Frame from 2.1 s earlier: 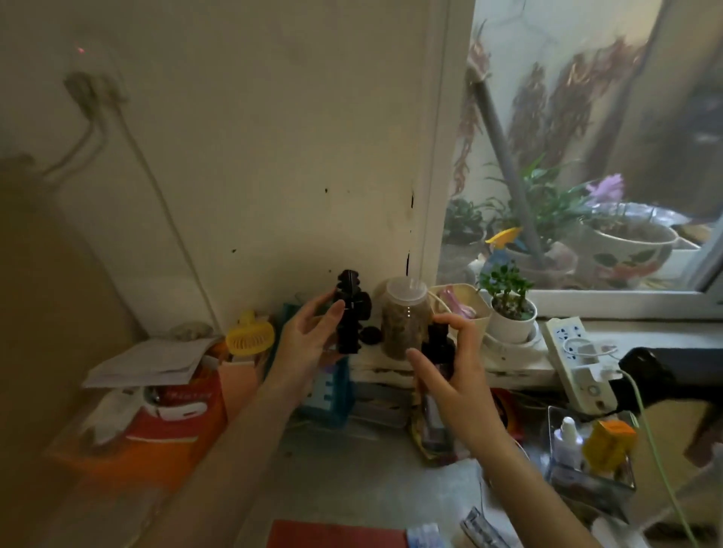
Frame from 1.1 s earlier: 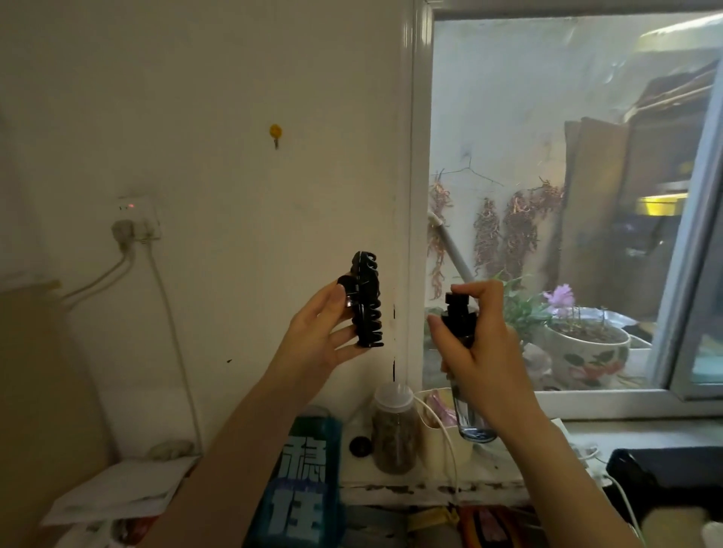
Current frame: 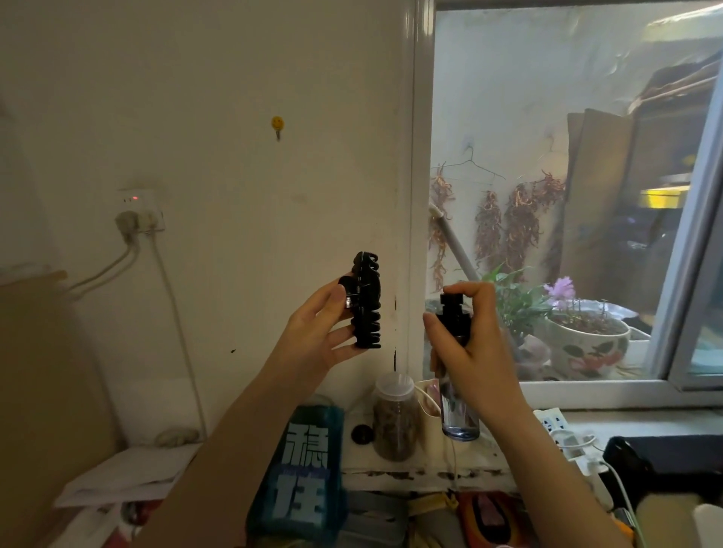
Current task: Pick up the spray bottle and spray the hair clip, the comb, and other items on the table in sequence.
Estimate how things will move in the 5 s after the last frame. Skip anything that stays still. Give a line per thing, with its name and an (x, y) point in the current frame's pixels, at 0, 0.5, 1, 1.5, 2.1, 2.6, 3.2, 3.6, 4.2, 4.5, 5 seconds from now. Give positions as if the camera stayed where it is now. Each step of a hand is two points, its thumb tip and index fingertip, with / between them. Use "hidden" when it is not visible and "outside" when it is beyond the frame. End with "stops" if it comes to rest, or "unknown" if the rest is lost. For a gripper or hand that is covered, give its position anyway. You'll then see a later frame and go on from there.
clear spray bottle with black pump: (456, 368) (428, 416) (358, 464) (237, 542) outside outside outside outside outside outside outside
black claw hair clip: (365, 299) (342, 350) (261, 427) (173, 491) outside outside outside outside outside stops
left hand: (344, 294)/(361, 279) (323, 344)/(337, 331) (246, 422)/(258, 407) (160, 482)/(175, 469) outside outside outside outside outside outside outside
right hand: (426, 315)/(446, 298) (400, 368)/(414, 344) (334, 426)/(344, 402) (225, 493)/(237, 470) outside outside outside outside outside outside outside

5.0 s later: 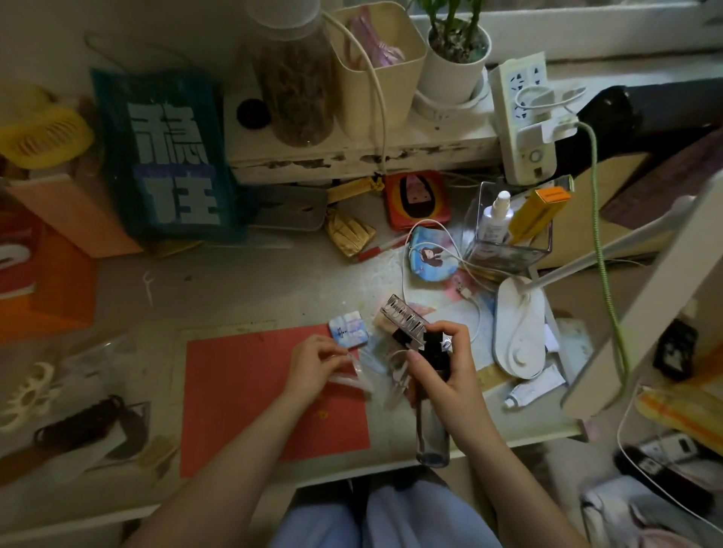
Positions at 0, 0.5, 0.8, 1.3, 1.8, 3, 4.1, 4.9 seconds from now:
clear spray bottle with black pump: (432, 401) (427, 389) (406, 380) (302, 297) hidden hidden hidden hidden
translucent triangular hair clip: (350, 372) (327, 353) (300, 310) (137, 89) hidden hidden hidden hidden
left hand: (348, 359)/(346, 351) (321, 342)/(320, 342) (289, 299)/(273, 274) (71, 81)/(56, 35) unknown
right hand: (408, 353)/(425, 332) (404, 343)/(417, 321) (374, 330)/(388, 303) (236, 221)/(256, 160) unknown

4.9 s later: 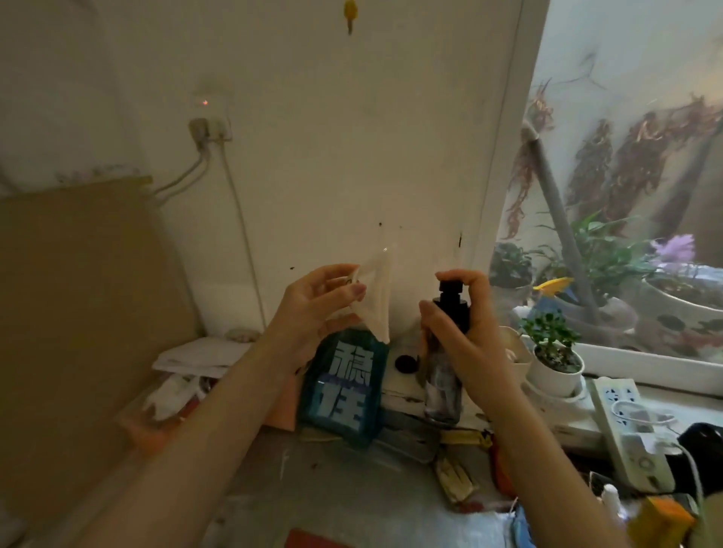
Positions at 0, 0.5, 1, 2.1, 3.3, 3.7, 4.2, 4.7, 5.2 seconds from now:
clear spray bottle with black pump: (445, 355) (335, 427) (220, 459) outside outside outside outside outside outside
translucent triangular hair clip: (374, 295) (283, 387) (193, 423) outside hidden hidden hidden hidden hidden
left hand: (361, 286)/(362, 268) (267, 385)/(269, 366) (186, 419)/(192, 405) outside (161, 533)/(172, 507) (297, 540)/(304, 500) outside outside outside
right hand: (422, 307)/(436, 282) (311, 386)/(323, 362) (221, 421)/(236, 402) (147, 508)/(163, 488) (189, 509)/(211, 490) (323, 543)/(342, 528) outside outside outside

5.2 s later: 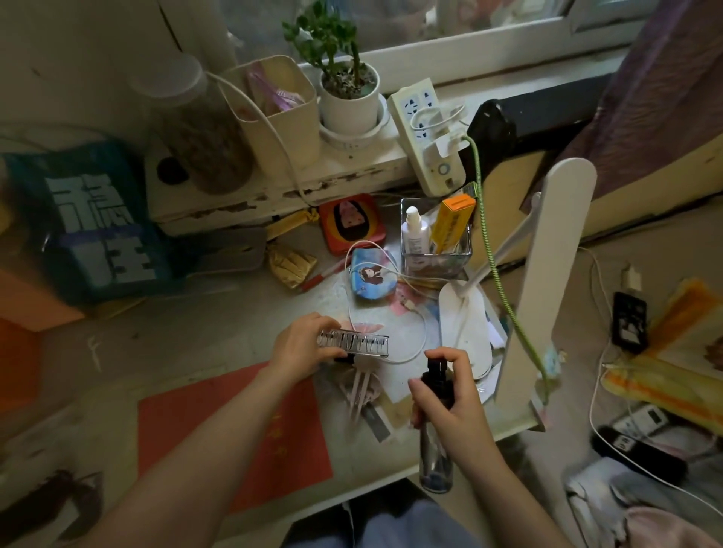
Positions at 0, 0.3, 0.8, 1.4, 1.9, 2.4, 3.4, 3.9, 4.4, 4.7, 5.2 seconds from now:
clear spray bottle with black pump: (435, 426) (424, 414) (341, 344) (106, 166) hidden hidden hidden outside (23, 491) outside outside
silver and black toothed hair clip: (352, 343) (338, 339) (223, 239) outside hidden hidden hidden hidden outside outside (47, 445)
left hand: (346, 350)/(339, 325) (322, 352)/(322, 325) (218, 266)/(196, 226) outside unknown
right hand: (412, 381)/(424, 359) (399, 369)/(410, 346) (307, 300)/(317, 270) outside unknown

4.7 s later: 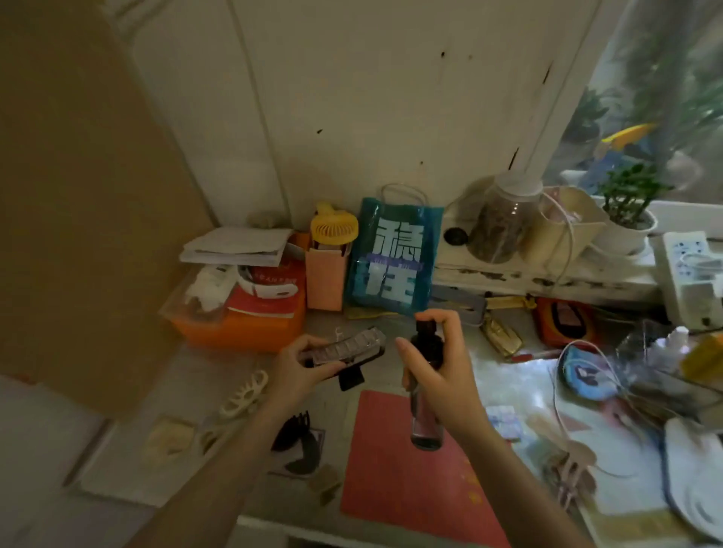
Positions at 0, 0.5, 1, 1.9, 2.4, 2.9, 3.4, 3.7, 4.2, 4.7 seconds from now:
clear spray bottle with black pump: (426, 386) (360, 405) (365, 409) (390, 444) (450, 457) (657, 510) outside outside outside outside
silver and black toothed hair clip: (345, 351) (337, 386) (348, 392) (354, 407) stops
beige heart-shaped hair clip: (571, 472) (571, 472) (571, 472) (571, 472) (571, 472) (571, 472) (571, 472) (577, 474) (592, 396) (641, 273)
left hand: (343, 365)/(333, 348) (333, 390)/(326, 378) (346, 391)/(343, 381) (347, 395)/(347, 389) (412, 396)/(416, 371) (551, 453)/(534, 413) (598, 457)/(588, 428) (593, 449)/(588, 451) (588, 364)/(581, 373) (623, 244)/(614, 251)
right hand: (399, 341)/(415, 324) (355, 360)/(369, 347) (364, 372)/(375, 361) (397, 403)/(415, 396) (455, 408)/(475, 403) (621, 454)/(645, 443) (704, 479)/outside (708, 479)/outside outside outside

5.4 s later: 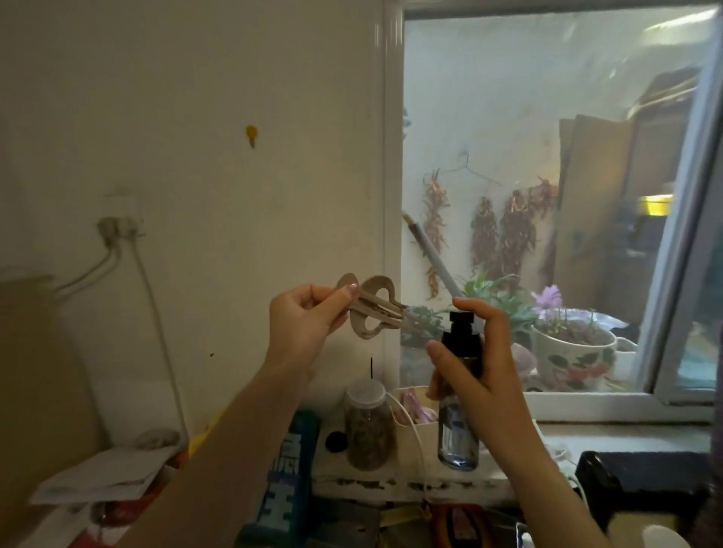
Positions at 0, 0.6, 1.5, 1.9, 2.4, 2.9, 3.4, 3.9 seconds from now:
clear spray bottle with black pump: (459, 392) (466, 381) (482, 396) (451, 464) outside outside outside outside
beige heart-shaped hair clip: (374, 306) (379, 285) (386, 301) (361, 366) (255, 494) outside outside outside
left hand: (352, 289)/(345, 300) (355, 266)/(350, 278) (360, 281)/(356, 290) (338, 345)/(330, 355) (233, 475)/(222, 487) (154, 528)/(139, 539) outside outside
right hand: (432, 349)/(451, 309) (433, 330)/(456, 306) (451, 346)/(474, 315) (419, 417)/(438, 383) (299, 533)/(314, 492) outside/(214, 547) outside outside

